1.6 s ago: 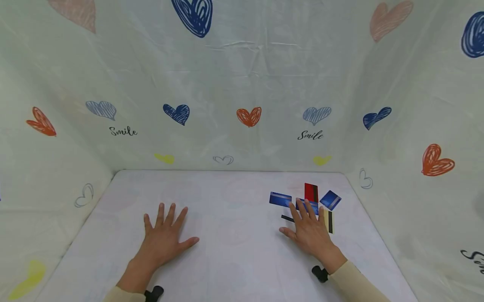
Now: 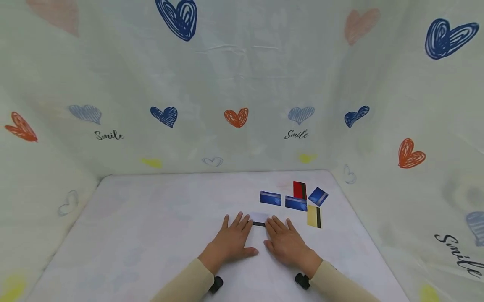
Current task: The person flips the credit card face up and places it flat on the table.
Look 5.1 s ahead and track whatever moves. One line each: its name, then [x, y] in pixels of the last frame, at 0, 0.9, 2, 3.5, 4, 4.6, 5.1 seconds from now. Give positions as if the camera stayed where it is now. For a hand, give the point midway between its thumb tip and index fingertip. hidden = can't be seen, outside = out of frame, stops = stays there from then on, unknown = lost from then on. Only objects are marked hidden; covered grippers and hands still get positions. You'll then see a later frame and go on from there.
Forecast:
white card with black stripe: [259, 220] [221, 224] [221, 224] [220, 224] [220, 220] stops
left hand: [252, 238] [217, 246] [209, 229] [208, 228] [210, 222] [213, 219] [216, 221]
right hand: [263, 236] [227, 241] [227, 227] [226, 228] [226, 224] [220, 224] [219, 223]

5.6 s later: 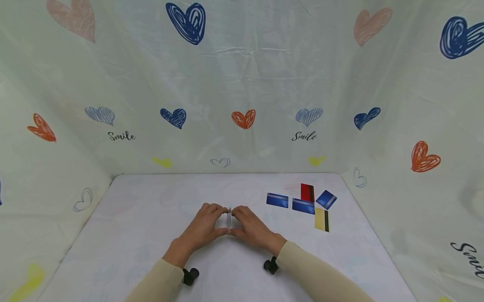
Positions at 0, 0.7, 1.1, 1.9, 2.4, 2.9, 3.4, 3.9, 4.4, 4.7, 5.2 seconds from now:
white card with black stripe: [230, 218] [228, 221] [228, 222] [223, 219] [223, 220] [223, 220] [224, 222] [223, 220] [207, 214] [200, 208] [193, 205]
left hand: [226, 224] [218, 225] [217, 225] [211, 223] [212, 224] [211, 224] [211, 228] [223, 242] [208, 237] [198, 231] [193, 228]
right hand: [226, 226] [229, 221] [231, 223] [228, 221] [229, 222] [229, 223] [230, 223] [227, 239] [211, 232] [202, 225] unknown

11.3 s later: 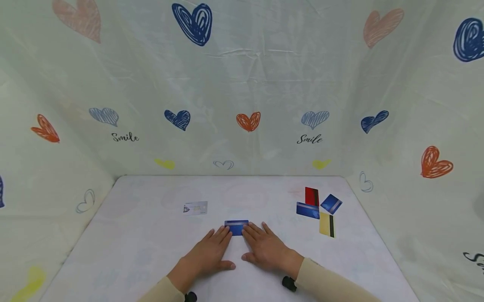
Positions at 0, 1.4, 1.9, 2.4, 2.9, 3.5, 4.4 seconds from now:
left hand: [231, 253] [223, 234] [224, 235] [223, 235] [223, 231] [226, 226] [231, 228]
right hand: [239, 248] [240, 233] [240, 233] [240, 234] [239, 231] [236, 231] [232, 230]

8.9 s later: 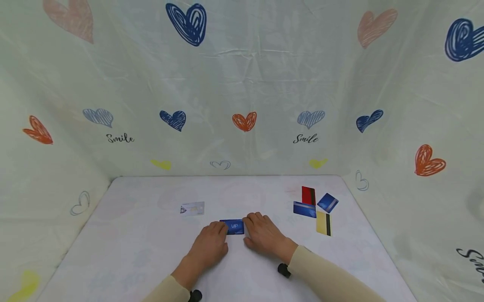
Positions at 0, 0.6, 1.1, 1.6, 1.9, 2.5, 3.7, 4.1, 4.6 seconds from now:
blue VIP card: [232, 226] [226, 227] [200, 227] [191, 227] stops
left hand: [223, 238] [226, 246] [201, 247] [190, 246] stops
right hand: [241, 232] [233, 242] [208, 243] [197, 243] [197, 242] [197, 242] [203, 241] [222, 233] [262, 224]

